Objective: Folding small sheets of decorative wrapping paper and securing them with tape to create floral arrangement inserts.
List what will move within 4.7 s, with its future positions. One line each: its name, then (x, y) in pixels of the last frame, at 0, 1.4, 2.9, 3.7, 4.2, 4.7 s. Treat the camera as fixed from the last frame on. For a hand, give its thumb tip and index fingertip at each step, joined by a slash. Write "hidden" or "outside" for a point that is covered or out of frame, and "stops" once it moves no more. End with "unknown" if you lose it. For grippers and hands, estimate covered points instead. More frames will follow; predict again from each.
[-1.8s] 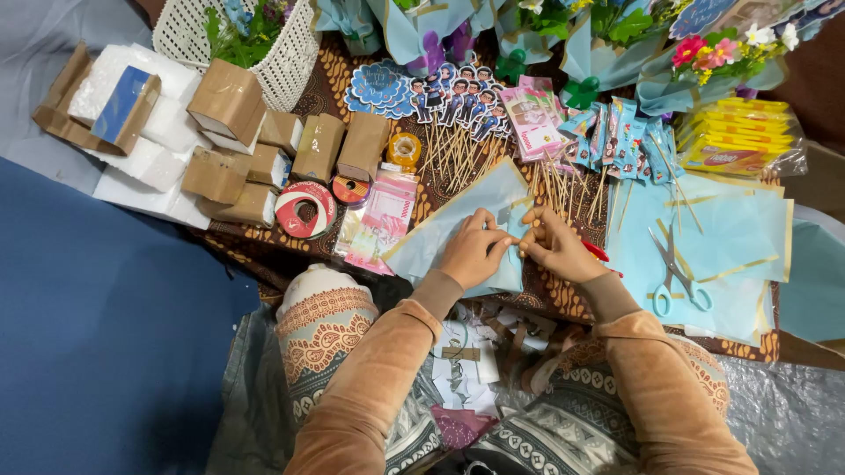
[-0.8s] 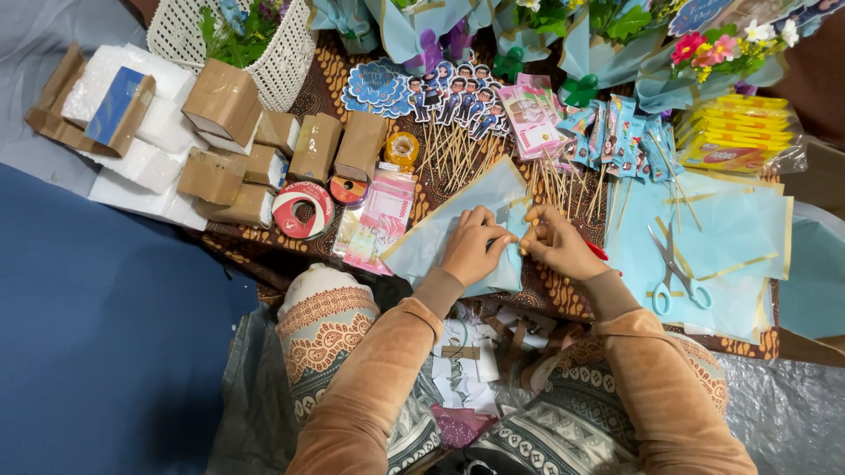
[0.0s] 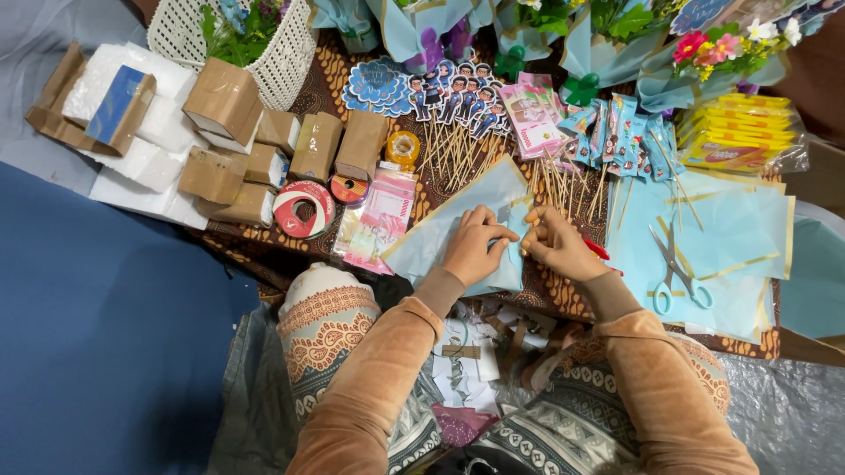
red tape dispenser: (595, 251) (595, 251) (595, 251) (595, 251) (592, 277) (540, 258)
left hand: (505, 239)/(512, 243) (508, 253)/(513, 243) (508, 252)/(514, 238) (510, 253)/(515, 240) (508, 257)/(514, 240) (520, 272)/(517, 242)
right hand: (525, 244)/(523, 219) (534, 244)/(532, 216) (520, 242)/(529, 224) (521, 245)/(520, 249) (574, 290)/(594, 252) (530, 263)/(536, 233)

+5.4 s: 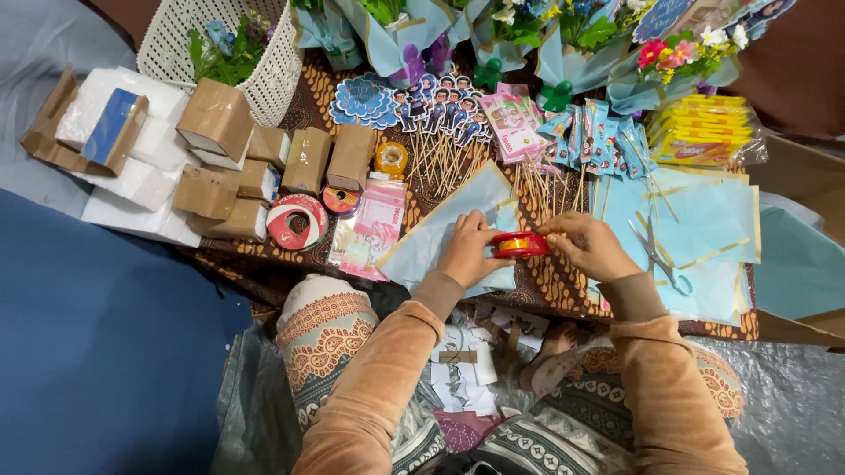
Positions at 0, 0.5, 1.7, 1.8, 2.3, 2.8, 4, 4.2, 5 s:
red tape dispenser: (520, 245) (518, 245) (519, 244) (518, 243) (572, 248) stops
left hand: (511, 261)/(504, 242) (512, 261)/(507, 241) (506, 258)/(503, 241) (505, 260)/(503, 241) (507, 263)/(504, 237) (497, 239)/(500, 242) (490, 245)/(504, 240) stops
right hand: (545, 235)/(540, 230) (541, 241)/(540, 241) (540, 230)/(544, 201) (517, 256)/(519, 217) (570, 253)/(586, 214) (505, 261)/(505, 259) (503, 257)/(501, 254) (504, 256)/(502, 250) (511, 262)/(512, 260)

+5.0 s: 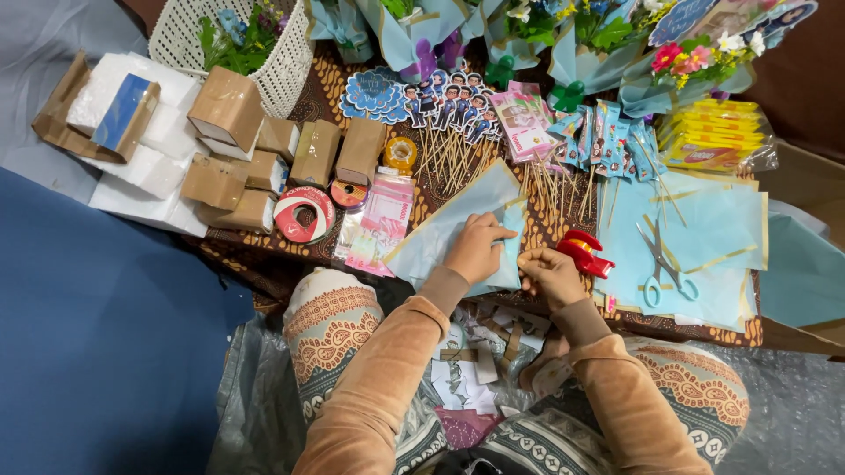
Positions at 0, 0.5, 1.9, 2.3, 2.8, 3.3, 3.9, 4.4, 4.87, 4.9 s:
light blue gold-edged wrapping paper with foam block: (471, 226) (472, 224) (487, 227) (482, 229) (475, 234) (471, 222) (501, 225) (531, 236) (520, 198) (521, 198)
red tape dispenser: (584, 255) (584, 255) (601, 248) (599, 241) (629, 255) stops
left hand: (499, 246)/(513, 238) (494, 248)/(514, 237) (485, 248)/(493, 231) (491, 264)/(488, 268) (475, 292)/(470, 294) (482, 254)/(461, 244) (498, 252)/(479, 237) (483, 295)/(465, 259) (505, 242)/(493, 227) (505, 241)/(493, 227)
right hand: (519, 262)/(519, 260) (604, 240)/(609, 235) (586, 273)/(599, 254) (588, 263)/(608, 242) (509, 260)/(525, 259) (503, 260)/(518, 244) (520, 258)/(518, 233) (530, 313)/(534, 271) (523, 265)/(531, 234) (526, 263)/(533, 234)

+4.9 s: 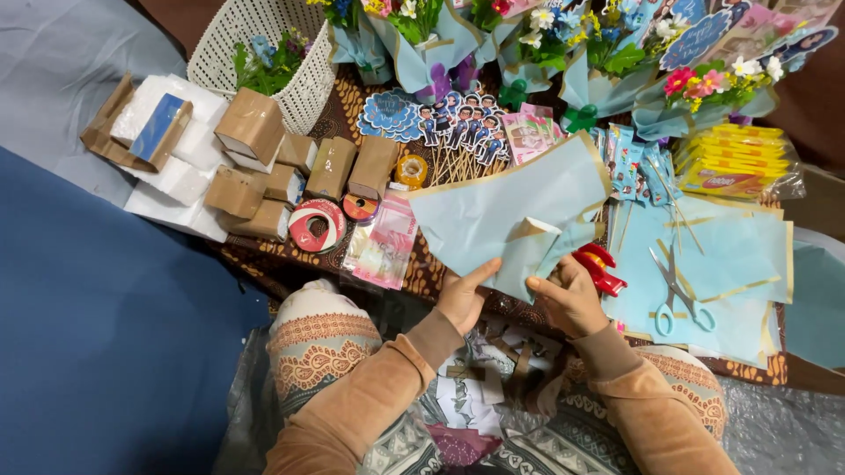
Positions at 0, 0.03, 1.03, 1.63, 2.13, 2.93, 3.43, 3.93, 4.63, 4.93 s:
light blue gold-edged wrapping paper with foam block: (518, 218) (518, 218) (572, 186) (594, 198) (597, 175) (578, 182) (582, 186) (589, 192) (573, 192) (598, 181)
left hand: (503, 261)/(494, 245) (504, 260)/(494, 245) (509, 252)/(479, 230) (485, 256)/(509, 257) (533, 300)/(536, 274) (523, 243)/(532, 217) (526, 238)/(510, 211) (498, 226)/(486, 200) (484, 200)/(477, 184) (536, 244)/(522, 223)
right hand: (522, 284)/(532, 253) (525, 283)/(534, 254) (564, 252)/(574, 230) (606, 282)/(608, 256) (599, 251)/(607, 225) (549, 255)/(563, 241) (539, 247)/(547, 263) (546, 250)/(563, 276) (550, 249)/(554, 244) (560, 249)/(575, 239)

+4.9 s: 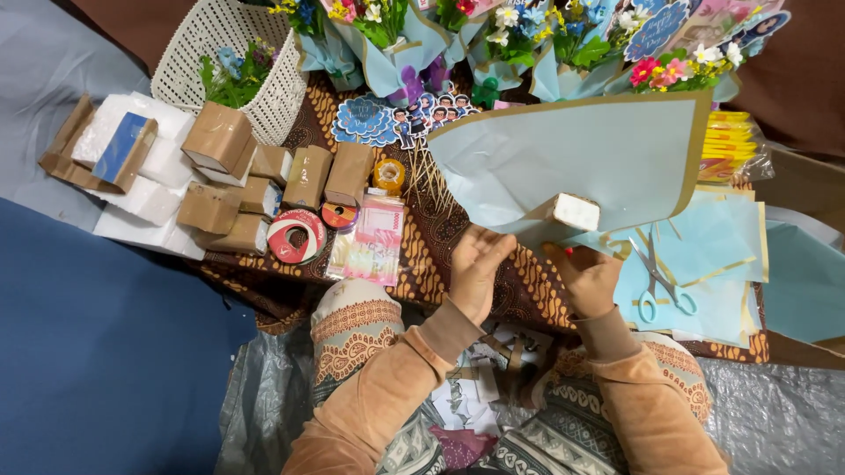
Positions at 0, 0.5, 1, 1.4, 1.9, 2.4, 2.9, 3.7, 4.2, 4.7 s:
light blue gold-edged wrapping paper with foam block: (568, 174) (571, 176) (547, 183) (550, 182) (573, 188) (561, 187) (537, 200) (545, 181) (567, 173) (578, 183)
left hand: (512, 239)/(498, 220) (518, 241)/(500, 230) (505, 233)/(480, 212) (498, 235)/(487, 224) (521, 249)/(519, 255) (523, 243)/(519, 249) (509, 232)/(454, 168) (522, 241)/(517, 220) (507, 250)/(504, 233) (526, 263)/(508, 222)
right hand: (537, 243)/(551, 233) (531, 247)/(541, 248) (518, 250)/(531, 261) (511, 250)/(534, 277) (534, 259)/(544, 244) (536, 257)/(542, 244) (531, 281)/(530, 252) (542, 259)/(545, 232) (564, 230)/(572, 213) (545, 248)/(562, 223)

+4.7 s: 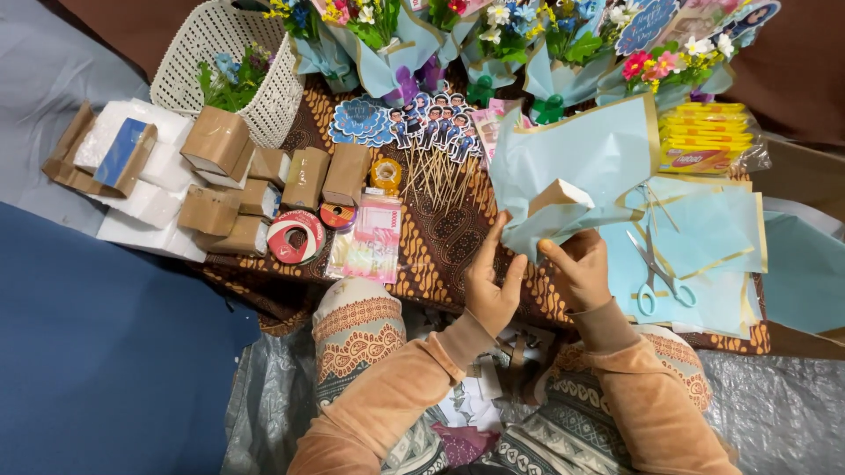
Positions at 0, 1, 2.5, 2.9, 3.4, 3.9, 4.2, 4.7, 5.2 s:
light blue gold-edged wrapping paper with foam block: (570, 177) (570, 174) (580, 170) (574, 177) (566, 178) (562, 181) (565, 180) (564, 180) (547, 198)
left hand: (520, 257)/(501, 217) (529, 247)/(485, 202) (556, 286)/(550, 237) (504, 240)/(515, 223) (515, 228)/(499, 208) (500, 225)/(493, 238) (493, 231)/(497, 238) (509, 245)/(514, 253) (494, 249)/(491, 238)
right hand: (540, 243)/(556, 218) (559, 240)/(559, 221) (586, 236)/(577, 204) (559, 243)/(559, 220) (553, 246)/(552, 226) (535, 246)/(538, 241) (543, 251)/(549, 243) (538, 245)/(544, 235) (516, 245)/(523, 230)

